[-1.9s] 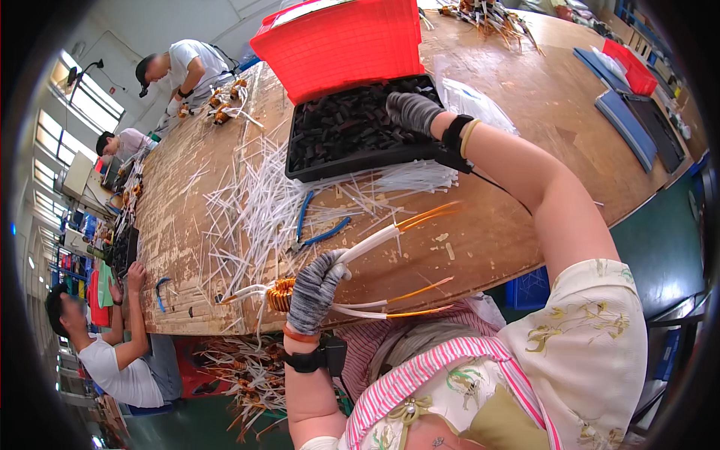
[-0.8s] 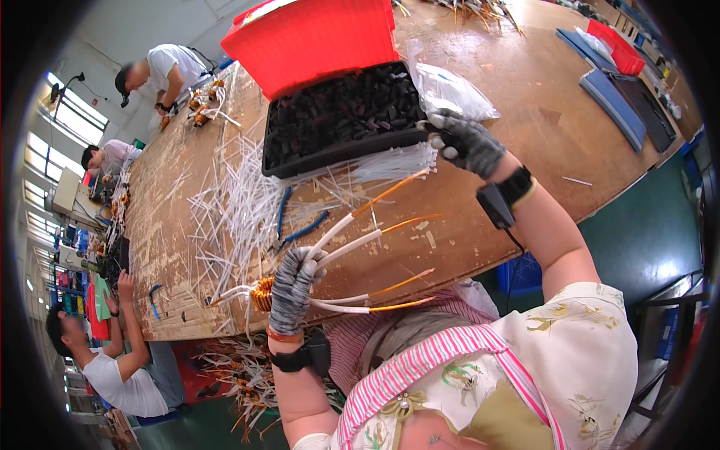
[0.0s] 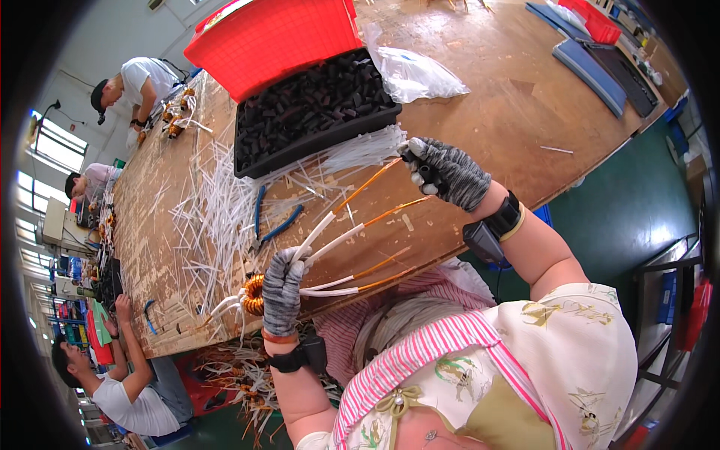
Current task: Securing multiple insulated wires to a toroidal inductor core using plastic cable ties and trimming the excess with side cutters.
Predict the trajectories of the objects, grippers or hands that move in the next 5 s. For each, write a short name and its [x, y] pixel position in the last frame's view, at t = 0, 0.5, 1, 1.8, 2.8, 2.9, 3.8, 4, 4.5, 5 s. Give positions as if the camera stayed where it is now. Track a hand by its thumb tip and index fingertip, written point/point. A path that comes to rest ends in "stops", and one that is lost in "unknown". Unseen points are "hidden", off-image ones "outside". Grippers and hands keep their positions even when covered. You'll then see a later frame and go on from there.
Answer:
short black sleeve: [406, 155] [404, 160] [402, 162] [335, 238] [303, 264] [301, 259] [284, 260] stops
short black sleeve: hidden hidden hidden hidden hidden hidden [380, 209] [387, 199] [401, 177] [419, 166]
left hand: [300, 263]/[304, 253] [300, 264]/[305, 252] [302, 264]/[304, 252] [313, 264]/[312, 248] [313, 269]/[308, 254] [313, 264]/[307, 249] [295, 262]/[294, 250] stops
right hand: [418, 143]/[406, 155] [413, 146]/[402, 157] [410, 148]/[401, 161] [342, 237]/[338, 233] [340, 244]/[331, 246] [338, 244]/[334, 249] [394, 195]/[378, 196] [402, 195]/[384, 184] [410, 177]/[397, 178] [424, 168]/[416, 154]

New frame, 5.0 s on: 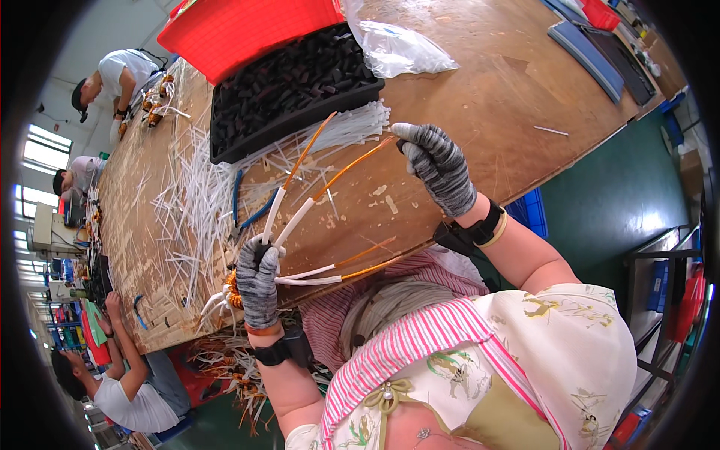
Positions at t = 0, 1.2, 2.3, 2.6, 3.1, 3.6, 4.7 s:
short black sleeve: [260, 250] [258, 251] [260, 250] [260, 250] [268, 248] [271, 245] [275, 239]
short black sleeve: [402, 144] hidden [398, 137] [372, 154] [328, 199] [309, 196] [287, 241]
right hand: [407, 147]/[398, 132] [393, 158]/[380, 131] [411, 128]/[396, 126] [387, 141]/[376, 137] [329, 192]/[327, 199] [309, 190]/[308, 190] [289, 249]/[290, 244]

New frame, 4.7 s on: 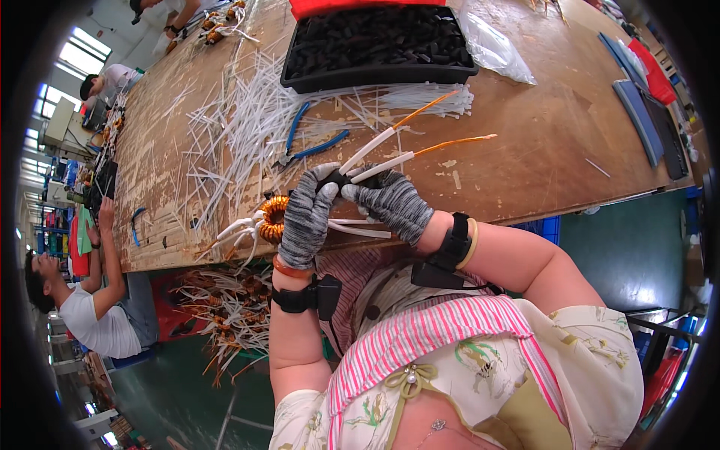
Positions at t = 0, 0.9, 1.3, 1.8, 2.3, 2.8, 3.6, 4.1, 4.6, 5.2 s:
copper toroidal inductor with white-sleeved leads: [273, 219] [281, 230] [293, 221] [281, 212] [301, 224] [288, 209] stops
short black sleeve: [333, 178] [345, 184] [368, 207] [370, 209] [369, 211] hidden hidden [377, 207] [379, 204] [376, 211]
short black sleeve: [344, 183] [353, 195] [369, 210] [370, 211] [370, 214] hidden hidden hidden hidden hidden
short black sleeve: hidden hidden hidden hidden hidden hidden hidden [464, 134] [463, 136] [400, 179]
left hand: [333, 185]/[336, 169] [267, 234]/[276, 204] [293, 217]/[303, 188] [345, 212]/[343, 200] [304, 212]/[300, 178] [361, 197]/[371, 205] [371, 205]/[379, 200] [362, 205]/[372, 199] stops
right hand: [346, 191]/[344, 188] [421, 145]/[406, 154] [443, 194]/[435, 206] [411, 196]/[396, 163] [408, 188]/[392, 188] [436, 186]/[417, 193] [429, 145]/[406, 156] [479, 136]/[468, 124] [483, 130]/[458, 125] [412, 179]/[405, 167]

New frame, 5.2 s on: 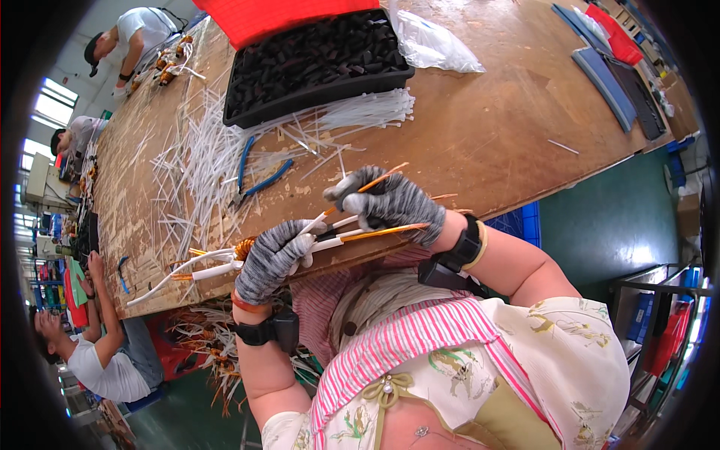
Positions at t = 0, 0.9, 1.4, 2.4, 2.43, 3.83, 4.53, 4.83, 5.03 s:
short black sleeve: [338, 205] [307, 205] [295, 233] [283, 242] [282, 242] [272, 232] stops
left hand: [308, 238]/[319, 230] [282, 245]/[282, 233] [290, 253]/[285, 235] [290, 252]/[287, 240] [289, 253]/[286, 241] [276, 242]/[277, 233] stops
right hand: [349, 203]/[342, 191] [320, 206]/[306, 190] [300, 242]/[289, 227] [316, 248]/[301, 226] [318, 246]/[304, 225] [390, 174]/[364, 166] [413, 157]/[390, 156] [421, 151]/[400, 155] [421, 148]/[399, 154]

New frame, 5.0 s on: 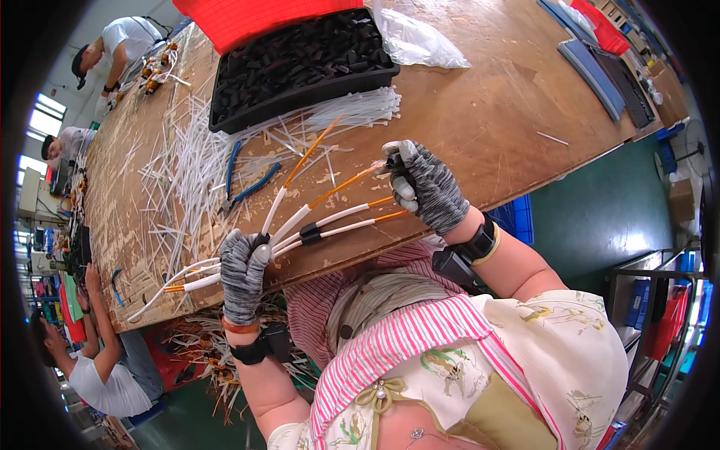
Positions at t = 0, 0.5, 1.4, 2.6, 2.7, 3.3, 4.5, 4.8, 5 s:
copper toroidal inductor with white-sleeved leads: [233, 267] [232, 266] [230, 266] [234, 263] [233, 264] [234, 269] [228, 226] [220, 238] [222, 237]
short black sleeve: [308, 231] [307, 230] [306, 231] hidden hidden [297, 247] [295, 255] hidden hidden
short black sleeve: [394, 164] [391, 162] [322, 197] [278, 246] [277, 246] [270, 255] [260, 252] stops
left hand: [265, 249]/[265, 243] [263, 248]/[265, 244] [271, 248]/[270, 238] [269, 249]/[267, 232] [269, 248]/[268, 232] [239, 269]/[220, 242] [235, 242]/[224, 217] [235, 261]/[250, 257] [242, 248]/[265, 249]
right hand: [410, 145]/[387, 152] [404, 145]/[385, 151] [332, 202]/[321, 183] [284, 254]/[284, 240] [284, 252]/[285, 239] [304, 211]/[291, 205] [352, 277]/[323, 287] [346, 284]/[322, 294] [339, 302]/[325, 299]

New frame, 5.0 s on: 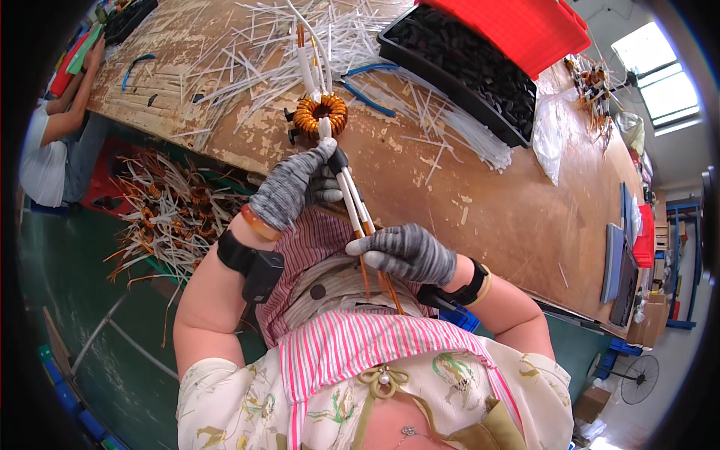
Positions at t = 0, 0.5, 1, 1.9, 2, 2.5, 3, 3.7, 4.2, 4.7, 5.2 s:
short black sleeve: [340, 159] [339, 163] [338, 168] [341, 170] [341, 167] [338, 170] [345, 178] [344, 171] [342, 179] [343, 180] [336, 172]
short black sleeve: [334, 163] hidden hidden hidden hidden [328, 174] [336, 183] [334, 183] [332, 183] [333, 185] hidden
left hand: [324, 143]/[339, 164] [348, 161]/[347, 176] [351, 170]/[350, 185] [351, 173]/[351, 186] [352, 170]/[350, 187] [320, 155]/[335, 166] [329, 163]/[341, 176] [340, 181]/[350, 190] [324, 164]/[341, 176] [318, 172]/[339, 178] [327, 179]/[340, 179]
right hand: [372, 262]/[356, 249] [365, 263]/[352, 253] [362, 268]/[350, 257] [363, 269]/[352, 255] [375, 262]/[366, 239] [494, 87]/[497, 68] [349, 231]/[336, 212] [356, 214]/[339, 227] [352, 219]/[335, 228] [355, 216]/[338, 224] [345, 178]/[353, 189]

